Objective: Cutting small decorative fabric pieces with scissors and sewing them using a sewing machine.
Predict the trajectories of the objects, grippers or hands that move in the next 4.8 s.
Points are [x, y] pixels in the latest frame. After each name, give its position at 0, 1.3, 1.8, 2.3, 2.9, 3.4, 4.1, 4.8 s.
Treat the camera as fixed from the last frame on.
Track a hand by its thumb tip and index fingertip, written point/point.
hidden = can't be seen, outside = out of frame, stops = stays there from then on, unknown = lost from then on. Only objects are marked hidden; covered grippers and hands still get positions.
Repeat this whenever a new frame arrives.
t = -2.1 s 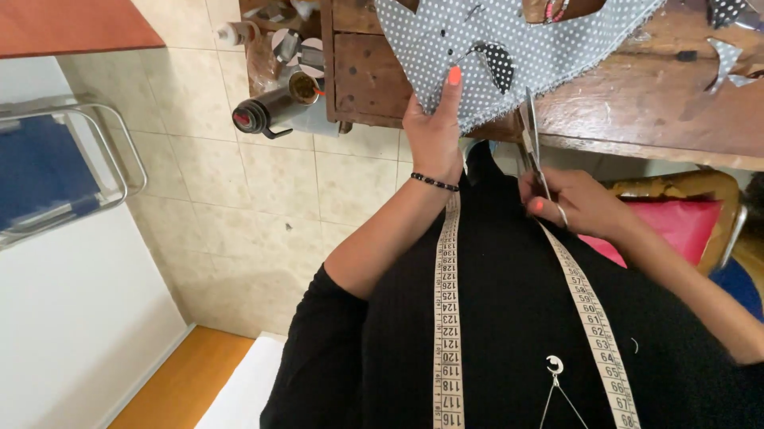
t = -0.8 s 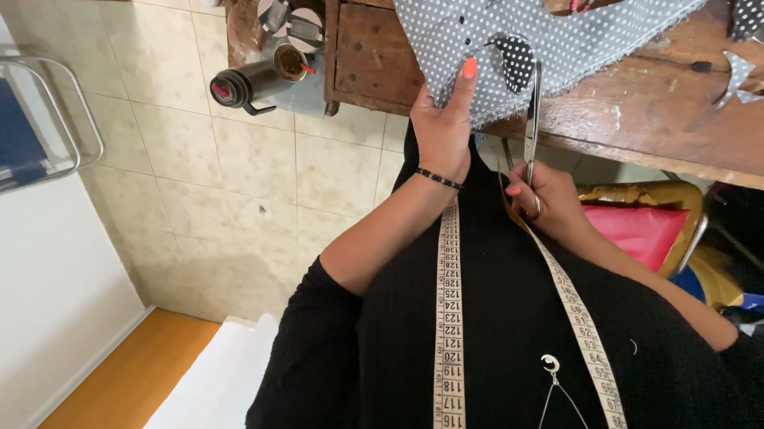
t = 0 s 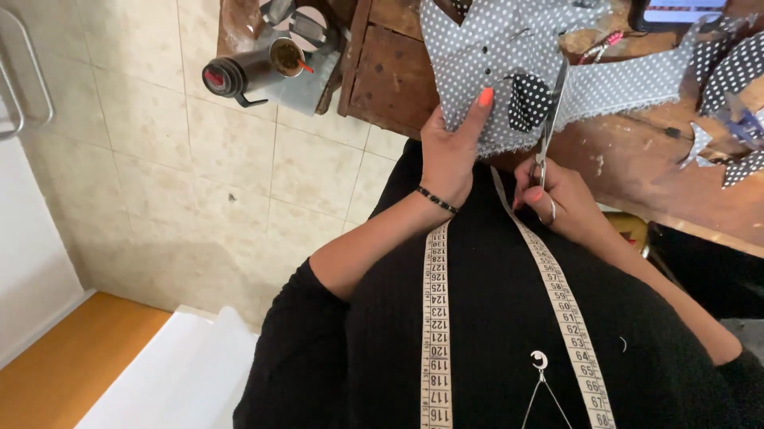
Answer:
silver scissors: [547, 135] [566, 142] [566, 139] [568, 131] [575, 131] [579, 133] [589, 125] [592, 138]
large grey polka-dot fabric: [519, 72] [508, 76] [502, 76] [497, 85] [505, 90] [539, 109] [565, 113] [549, 152]
left hand: [487, 90]/[485, 97] [469, 111]/[471, 113] [473, 113]/[470, 124] [475, 120]/[472, 123] [485, 118]/[479, 111] [535, 130]/[507, 118] [566, 134]/[549, 99] [577, 165]/[613, 49]
right hand: [524, 191]/[519, 187] [554, 200]/[574, 186] [564, 201]/[575, 184] [568, 192]/[581, 170] [586, 201]/[601, 173] [599, 210]/[601, 176] [613, 211]/[619, 175] [608, 220]/[620, 183]

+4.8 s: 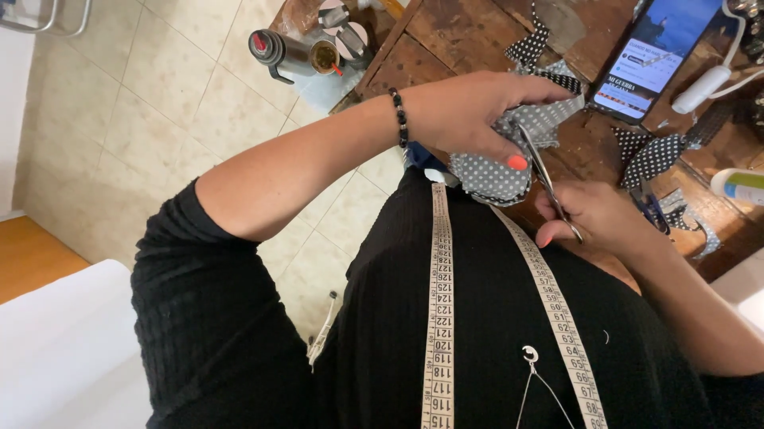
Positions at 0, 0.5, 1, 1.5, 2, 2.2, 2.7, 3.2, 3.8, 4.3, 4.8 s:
silver scissors: [543, 174] [540, 166] [539, 162] [539, 154] [604, 103] [586, 93] [703, 100] [677, 109] [662, 116] [664, 121] [572, 168]
large grey polka-dot fabric: [507, 153] [509, 139] [515, 135] [512, 135] [525, 131] [524, 138] [533, 118] [551, 104] [553, 105] [560, 106] [598, 79]
left hand: [524, 167]/[567, 89] [510, 131]/[528, 86] [515, 126]/[528, 87] [517, 125]/[524, 99] [516, 145]/[545, 82] [532, 151]/[570, 82] [510, 126]/[522, 101] [521, 75]/[519, 79] [535, 94]/[553, 39] [545, 103]/[568, 46] [587, 74]/outside
right hand: [538, 241]/[555, 219] [531, 232]/[545, 218] [533, 225]/[539, 211] [532, 219]/[544, 205] [544, 172]/[547, 146] [536, 148]/[546, 142] [592, 128]/[593, 135] [566, 141]/[566, 147] [554, 147]/[551, 160] [565, 146]/[561, 157] [552, 221]/[523, 187]

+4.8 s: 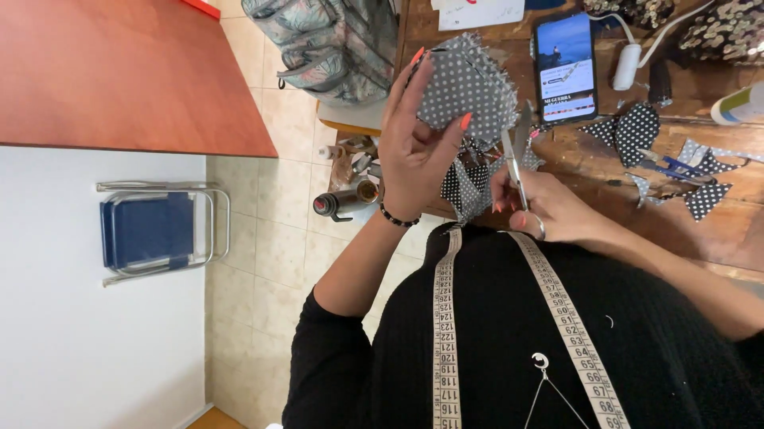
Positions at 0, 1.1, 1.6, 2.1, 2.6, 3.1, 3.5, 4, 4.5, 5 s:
silver scissors: [517, 173] [526, 158] [531, 160] [526, 166] [527, 168] [525, 166] [526, 172] [527, 169] [512, 180] [599, 214]
large grey polka-dot fabric: [469, 119] [484, 118] [497, 133] [494, 143] [492, 147] [492, 159] [484, 154] stops
layered polka-dot fabric petals: hidden hidden hidden hidden hidden hidden [479, 173] [466, 181] [442, 189] [483, 201]
left hand: [459, 121]/[428, 71] [473, 119]/[441, 69] [489, 143]/[467, 87] [482, 151]/[467, 98] [477, 159]/[470, 108] [486, 182]/[493, 130] [471, 189]/[482, 139] [456, 192]/[475, 145] [445, 201]/[434, 165] [481, 214]/[499, 197]
right hand: [516, 215]/[502, 203] [507, 210]/[527, 201] [526, 225]/[530, 201] [517, 220]/[536, 203] [520, 226]/[542, 210] [534, 228]/[544, 203] [534, 231]/[552, 214] [537, 229]/[548, 213] [512, 215]/[521, 206] [620, 265]/[638, 247]

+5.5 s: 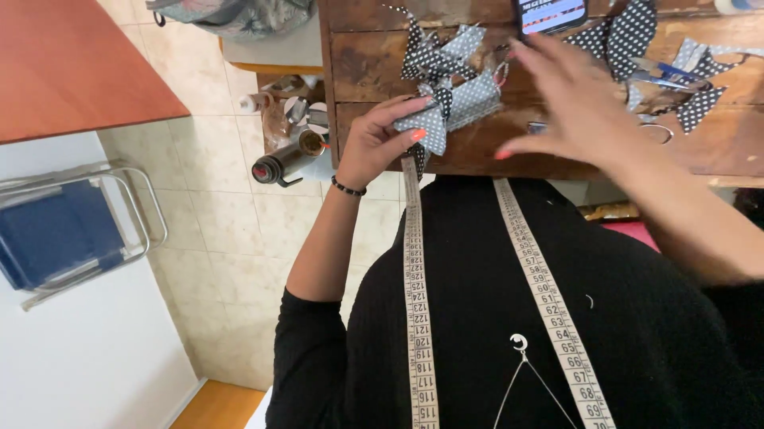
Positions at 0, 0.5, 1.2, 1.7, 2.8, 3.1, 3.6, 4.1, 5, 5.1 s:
large grey polka-dot fabric: [460, 86] [424, 68] outside outside outside stops
layered polka-dot fabric petals: [425, 126] [416, 103] [374, 119] [339, 143] [389, 130] [405, 125] [425, 117] [437, 124] [438, 120] [429, 123]
black polka-dot fabric scraps: [628, 38] [628, 38] [628, 38] [628, 38] [581, 56] [577, 61] [713, 90] [684, 100] [667, 100] [585, 74]
left hand: [421, 135]/[424, 104] [414, 115]/[402, 74] [368, 136]/[350, 99] [335, 157]/[315, 125] [382, 142]/[367, 107] [395, 136]/[385, 100] [417, 131]/[408, 91] [427, 137]/[420, 99] [429, 133]/[422, 95] [424, 136]/[416, 98]
right hand: [502, 155]/[507, 54] [449, 85]/[429, 70] outside outside [580, 55]/[601, 25] [577, 43]/[590, 29] [722, 69]/[739, 60] [690, 89]/[688, 60] [683, 90]/[700, 80] [608, 68]/[614, 52]

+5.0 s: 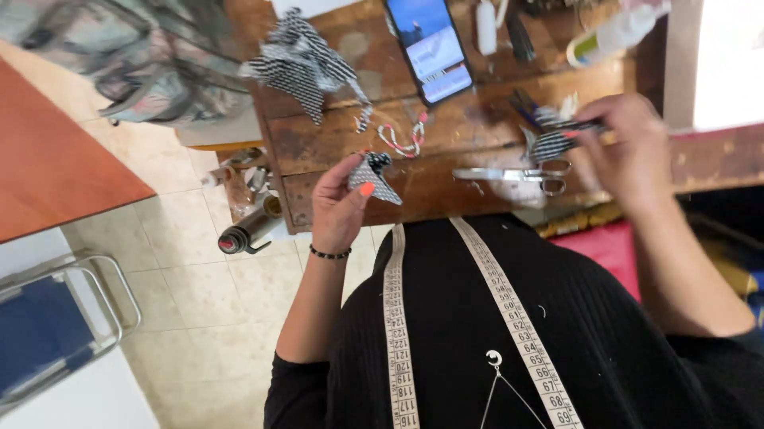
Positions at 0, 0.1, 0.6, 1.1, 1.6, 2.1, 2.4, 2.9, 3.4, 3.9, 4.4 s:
layered polka-dot fabric petals: [374, 179] [366, 183] [321, 216] [317, 176] [320, 170] [313, 182] [305, 195] [310, 189] [355, 151] [409, 174] [436, 188]
black polka-dot fabric scraps: [559, 136] [487, 125] [287, 54] [299, 40] [299, 40] [299, 40] hidden hidden hidden hidden hidden
black mesh fabric: hidden hidden hidden outside outside outside [303, 60] [286, 94] [293, 115] stops
left hand: [368, 192]/[356, 160] [364, 194]/[351, 163] [320, 226]/[304, 199] [316, 185]/[299, 161] [323, 179]/[307, 154] [317, 190]/[299, 163] [308, 205]/[290, 181] [312, 197]/[294, 173] [363, 172]/[335, 133] [411, 188]/[380, 145] [413, 187]/[404, 165]
right hand: [569, 127]/[577, 119] [503, 119]/[503, 107] [291, 65]/[286, 46] outside outside outside outside/[347, 14] [296, 117]/[275, 76] [372, 179]/[361, 147] [440, 196]/[438, 190] [471, 188]/[468, 182]

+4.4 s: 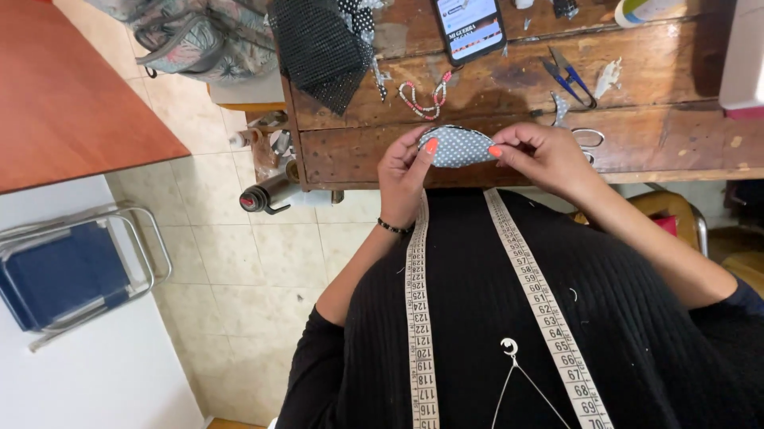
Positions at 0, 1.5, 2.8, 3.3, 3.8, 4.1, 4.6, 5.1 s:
layered polka-dot fabric petals: [457, 147] [412, 142] [417, 145] [418, 137] [416, 134] [419, 128] [463, 126] [463, 133]
left hand: [433, 142]/[426, 120] [390, 143]/[394, 131] [399, 146]/[400, 120] [406, 142]/[413, 115] [404, 136]/[407, 110] [405, 133]/[406, 108] [371, 138]/[373, 115] [453, 117]/[464, 105]

